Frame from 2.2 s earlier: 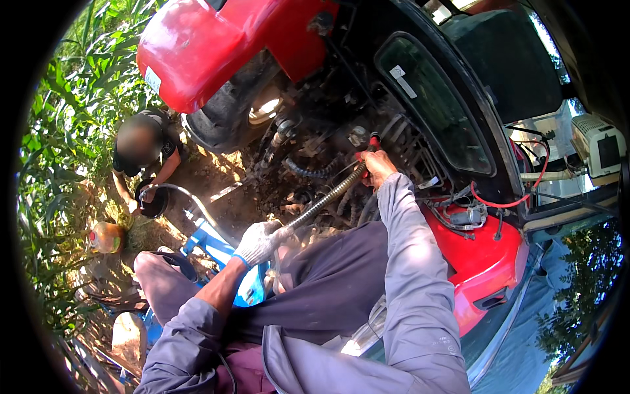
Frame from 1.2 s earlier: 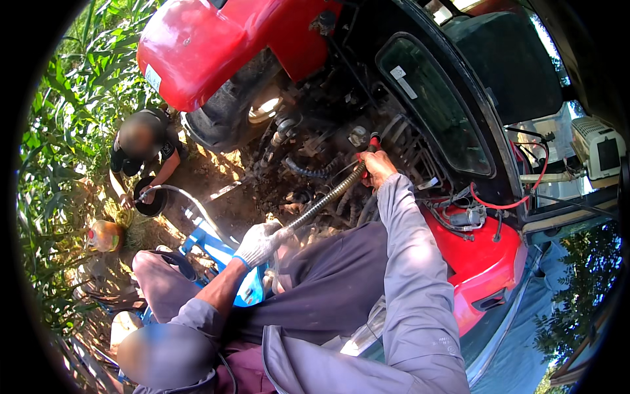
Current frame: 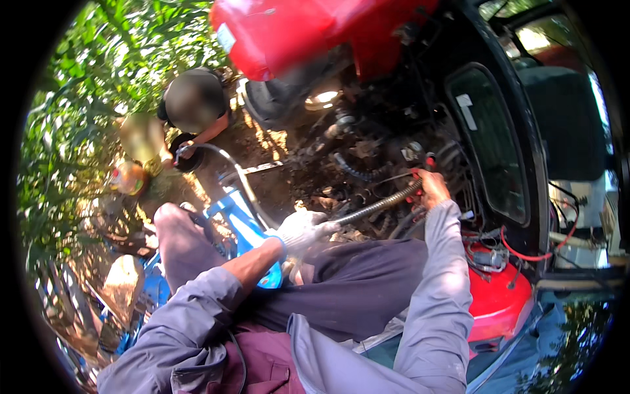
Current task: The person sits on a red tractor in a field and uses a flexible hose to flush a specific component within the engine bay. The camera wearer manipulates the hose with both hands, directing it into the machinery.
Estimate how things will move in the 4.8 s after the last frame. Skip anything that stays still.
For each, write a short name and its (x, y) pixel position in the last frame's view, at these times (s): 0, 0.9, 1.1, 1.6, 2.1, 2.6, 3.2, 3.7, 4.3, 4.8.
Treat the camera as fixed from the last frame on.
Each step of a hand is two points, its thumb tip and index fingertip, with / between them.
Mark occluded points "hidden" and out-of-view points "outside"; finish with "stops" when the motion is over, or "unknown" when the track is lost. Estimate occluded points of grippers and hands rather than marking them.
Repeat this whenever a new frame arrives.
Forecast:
flexible hose with ribbed sleeve: (346, 219) (363, 218) (366, 217) (366, 217) (366, 217) (366, 218) (362, 218) (371, 215) (369, 216) (360, 220)
right hand: (419, 169)/(416, 176) (430, 171)/(426, 175) (431, 170)/(427, 175) (430, 171)/(427, 174) (430, 170)/(427, 175) (429, 171)/(426, 176) (428, 171)/(424, 175) (432, 169)/(429, 174) (431, 170)/(428, 176) (427, 175)/(424, 178)

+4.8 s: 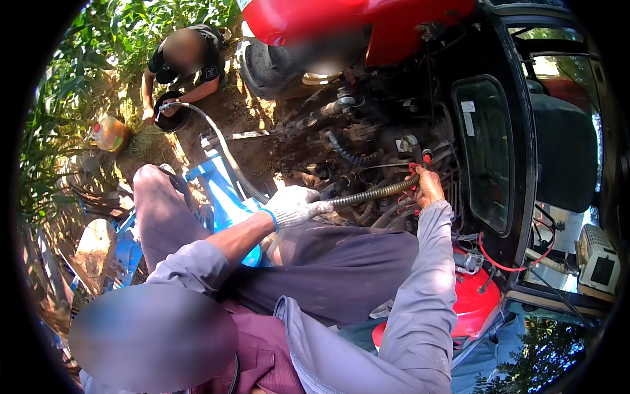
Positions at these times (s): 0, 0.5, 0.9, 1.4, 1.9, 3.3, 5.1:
flexible hose with ribbed sleeve: (345, 201) (336, 200) (330, 200) (325, 199) (326, 197) (348, 194) (338, 197)
left hand: (331, 207)/(314, 205) (323, 207)/(308, 208) (317, 206)/(306, 209) (315, 204)/(305, 209) (315, 204)/(305, 208) (332, 202)/(315, 201) (324, 204)/(309, 207)
right hand: (417, 166)/(413, 168) (413, 164)/(409, 167) (408, 162)/(405, 168) (403, 160)/(403, 167) (407, 159)/(405, 166) (419, 159)/(414, 165) (411, 158)/(407, 166)

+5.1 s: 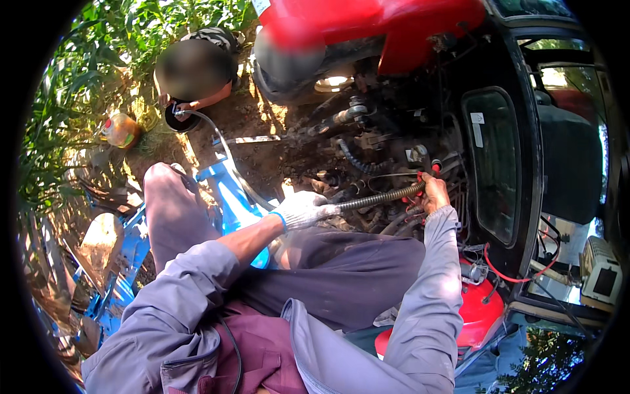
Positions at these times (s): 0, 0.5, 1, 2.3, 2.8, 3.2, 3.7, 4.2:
flexible hose with ribbed sleeve: (350, 205) (358, 207) (362, 203) (362, 208) (363, 206) stops

